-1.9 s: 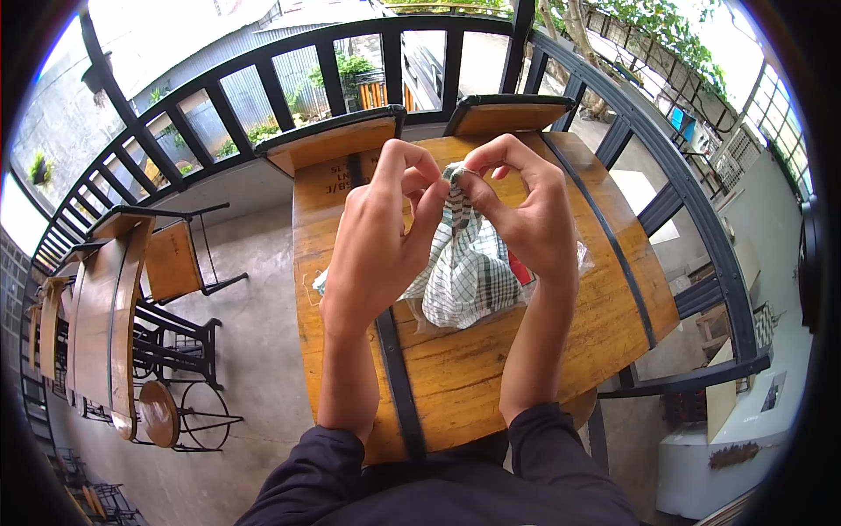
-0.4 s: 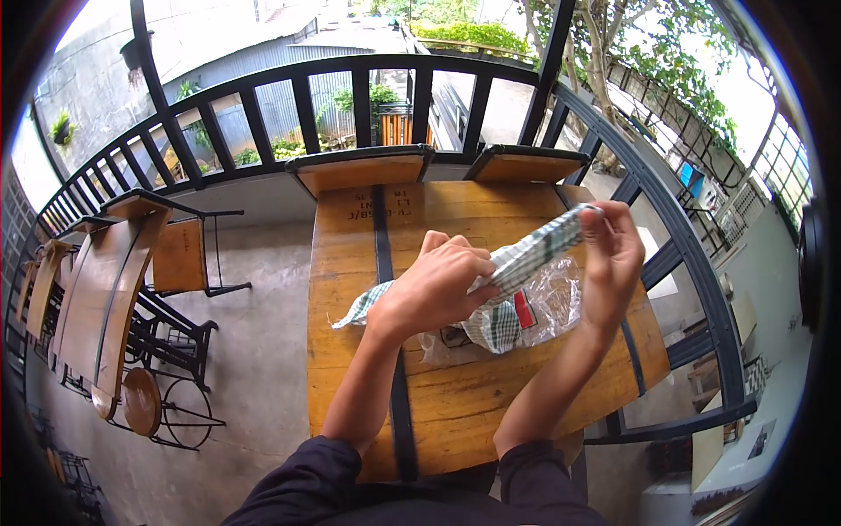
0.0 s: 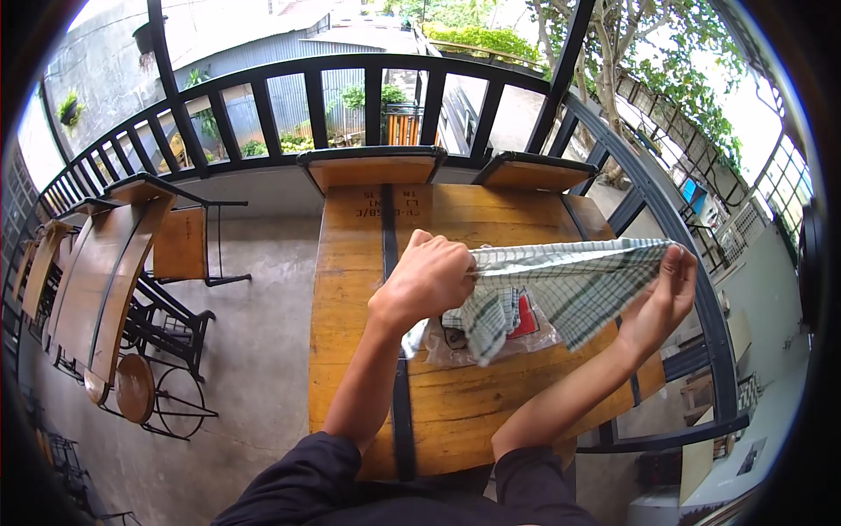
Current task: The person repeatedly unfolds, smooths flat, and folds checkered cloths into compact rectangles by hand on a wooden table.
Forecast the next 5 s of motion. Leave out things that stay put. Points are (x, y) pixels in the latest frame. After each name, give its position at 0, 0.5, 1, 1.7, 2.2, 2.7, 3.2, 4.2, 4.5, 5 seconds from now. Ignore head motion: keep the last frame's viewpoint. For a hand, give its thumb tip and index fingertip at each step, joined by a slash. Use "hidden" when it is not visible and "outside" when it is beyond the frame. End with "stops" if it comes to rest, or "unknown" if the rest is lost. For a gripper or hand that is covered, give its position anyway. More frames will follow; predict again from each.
green and white checkered cloth: (539, 283) (544, 276) (535, 277) (519, 271) (504, 260) (495, 263) (490, 263) (461, 279) (444, 292) (435, 287)
left hand: (462, 281)/(457, 276) (420, 231)/(420, 235) (385, 221)/(390, 211) (388, 189)/(389, 185) (378, 180)/(377, 173) (362, 174)/(365, 169) (349, 182)/(350, 163) (267, 188)/(271, 176) (249, 192)/(258, 175) (244, 212)/(249, 209)
right hand: (675, 248)/(668, 247) (704, 280)/(698, 273) (701, 281)/(693, 274) (698, 281)/(691, 275) (687, 275)/(680, 269) (677, 269)/(675, 262) (666, 262)/(668, 254) (679, 268)/(671, 265) (675, 273)/(673, 263) (673, 343)/(673, 320)

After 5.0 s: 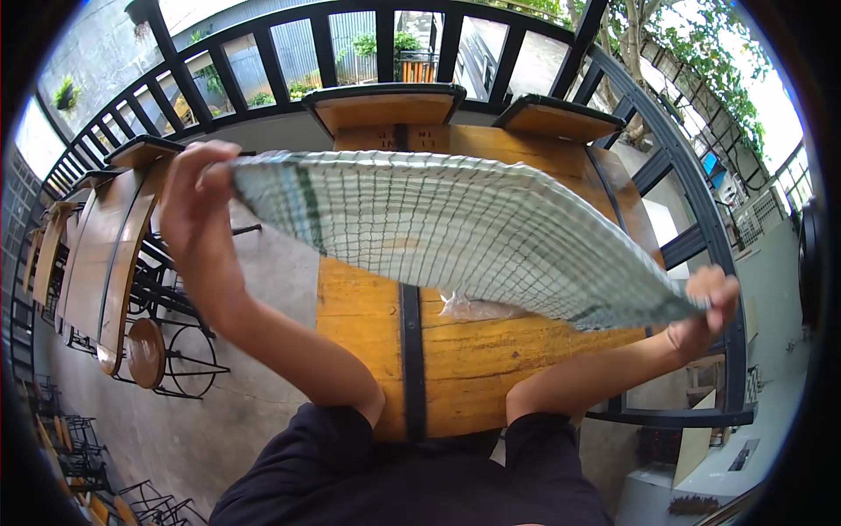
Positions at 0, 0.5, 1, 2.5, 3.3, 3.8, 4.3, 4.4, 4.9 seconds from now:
green and white checkered cloth: (460, 230) (470, 192) (456, 189) (468, 442) (483, 228) (478, 222) (461, 232) (458, 227) (436, 348)
left hand: (227, 150)/(236, 147) (316, 119)/(316, 118) (243, 149)/(237, 134) (222, 404)/(217, 386) (334, 207)/(329, 198) (309, 191)/(312, 185) (288, 119)/(291, 112) (270, 123)/(272, 114) (303, 383)/(303, 376)
right hand: (710, 323)/(712, 297) (646, 194)/(645, 188) (694, 242)/(689, 235) (684, 409)/(682, 416) (632, 253)/(630, 251) (648, 252)/(643, 243) (637, 175)/(634, 171) (654, 180)/(651, 177) (548, 412)/(551, 409)

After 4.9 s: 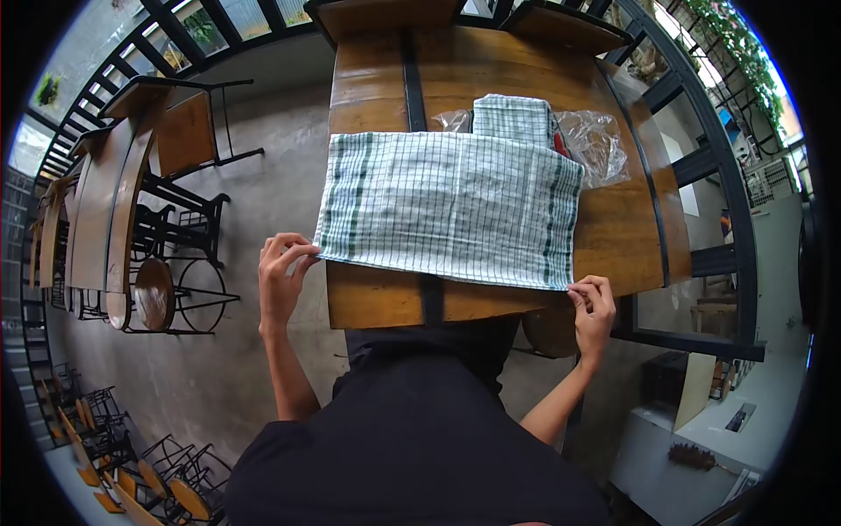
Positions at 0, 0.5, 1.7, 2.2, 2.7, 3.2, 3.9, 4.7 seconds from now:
green and white checkered cloth: (453, 208) (449, 225) (444, 221) (438, 226) (439, 229) (446, 243) (449, 239) (437, 244)
left hand: (313, 260)/(313, 248) (315, 282)/(318, 270) (320, 281)/(319, 266) (401, 297)/(403, 283) (405, 311)/(407, 296) (440, 254)/(447, 195) (438, 220)/(423, 169) (349, 174)/(339, 147)
right hand: (572, 291)/(574, 287) (566, 313)/(568, 306) (563, 315)/(568, 307) (464, 312)/(459, 296) (460, 315)/(452, 303) (468, 252)/(472, 210) unknown

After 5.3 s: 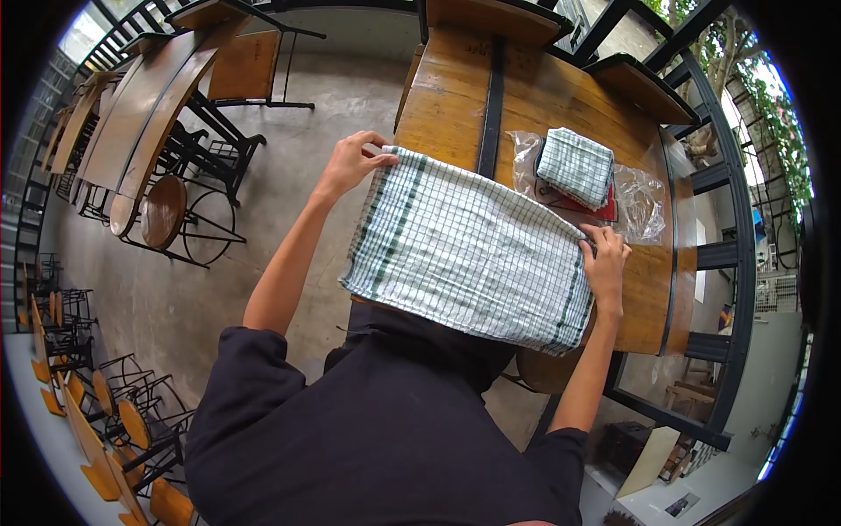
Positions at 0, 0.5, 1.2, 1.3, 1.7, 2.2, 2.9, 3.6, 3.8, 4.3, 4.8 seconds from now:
green and white checkered cloth: (473, 250) (476, 251) (472, 207) (494, 174) (597, 91) (554, 128) (557, 124) (582, 138) (583, 140) (579, 140) (597, 155)
left hand: (397, 161)/(388, 146) (393, 157)/(394, 148) (233, 35)/(263, 6) outside outside (553, 11)/(539, 0) (601, 57)/(590, 42) (624, 93)/(616, 86) (628, 92)/(621, 86) (621, 86)/(620, 87) (643, 136)/(635, 95)
right hand: (584, 242)/(588, 227) (607, 257)/(612, 254) (753, 331)/(744, 329) (745, 255)/(738, 257) (732, 140)/(732, 126) (654, 108)/(651, 76) (626, 86)/(629, 78) (629, 107)/(637, 95) (626, 98)/(637, 85) (621, 102)/(632, 81) (642, 103)/(654, 102)

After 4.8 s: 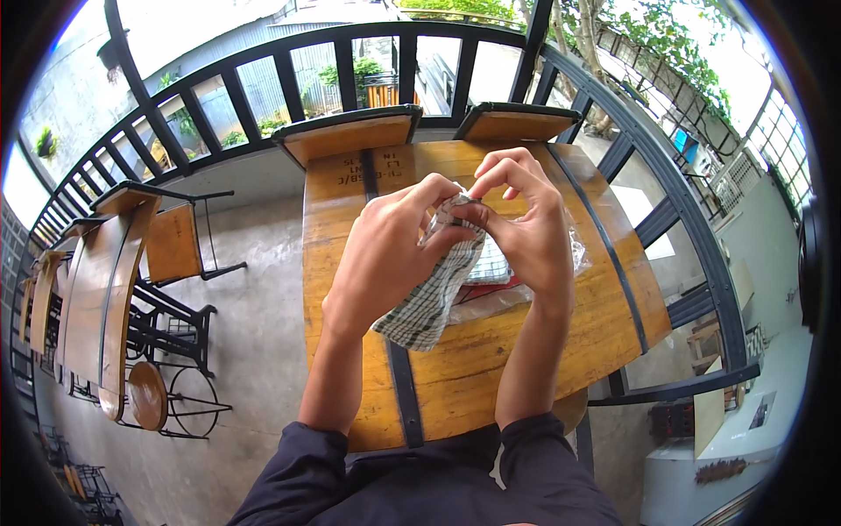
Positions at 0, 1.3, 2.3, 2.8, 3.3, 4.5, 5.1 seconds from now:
green and white checkered cloth: (436, 289) (516, 258) (535, 277) (555, 317) (568, 312) (380, 282) (398, 205)
left hand: (476, 240)/(454, 200) (427, 238)/(430, 214) (467, 283)/(475, 244) (496, 353)/(516, 335) (471, 343)/(473, 329) (283, 207)/(296, 181) (254, 209)/(258, 194)
right hand: (466, 201)/(476, 194) (638, 185)/(633, 179) (640, 196)/(632, 186) (665, 209)/(648, 202) (696, 218)/(676, 207) (555, 228)/(561, 204) (564, 215)/(561, 197)

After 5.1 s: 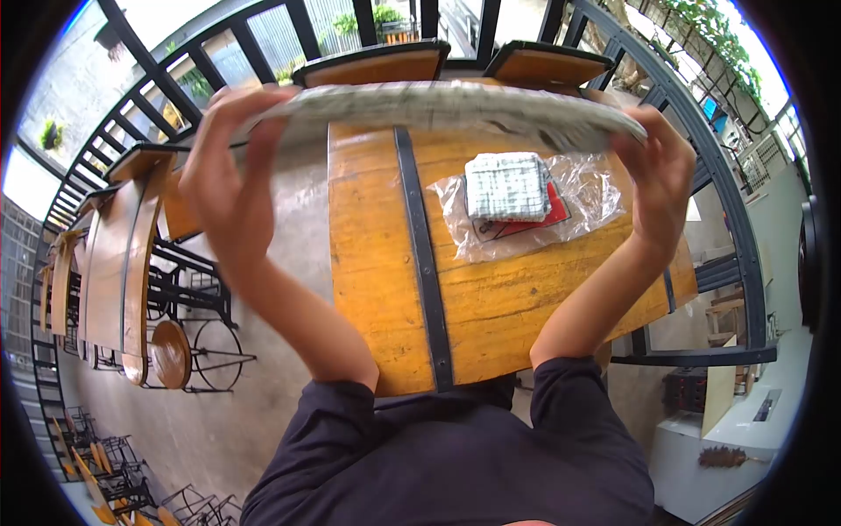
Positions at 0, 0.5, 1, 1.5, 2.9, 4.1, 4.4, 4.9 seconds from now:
green and white checkered cloth: (447, 108) (501, 203) (481, 228) (444, 135) (363, 200) (400, 163) (414, 170) (464, 197)
left hand: (281, 117)/(285, 104) (264, 133)/(275, 104) (233, 148)/(255, 105) (302, 83)/(323, 58) (301, 118)/(309, 71) (274, 107)/(283, 75) (413, 115)/(414, 112) (487, 144)/(474, 139)
right hand: (618, 138)/(613, 121) (659, 171)/(648, 155) (612, 161)/(594, 149) (566, 106)/(557, 89) (445, 236)/(389, 185) (553, 205)/(543, 196) (508, 174)/(498, 81) (487, 176)/(484, 117)

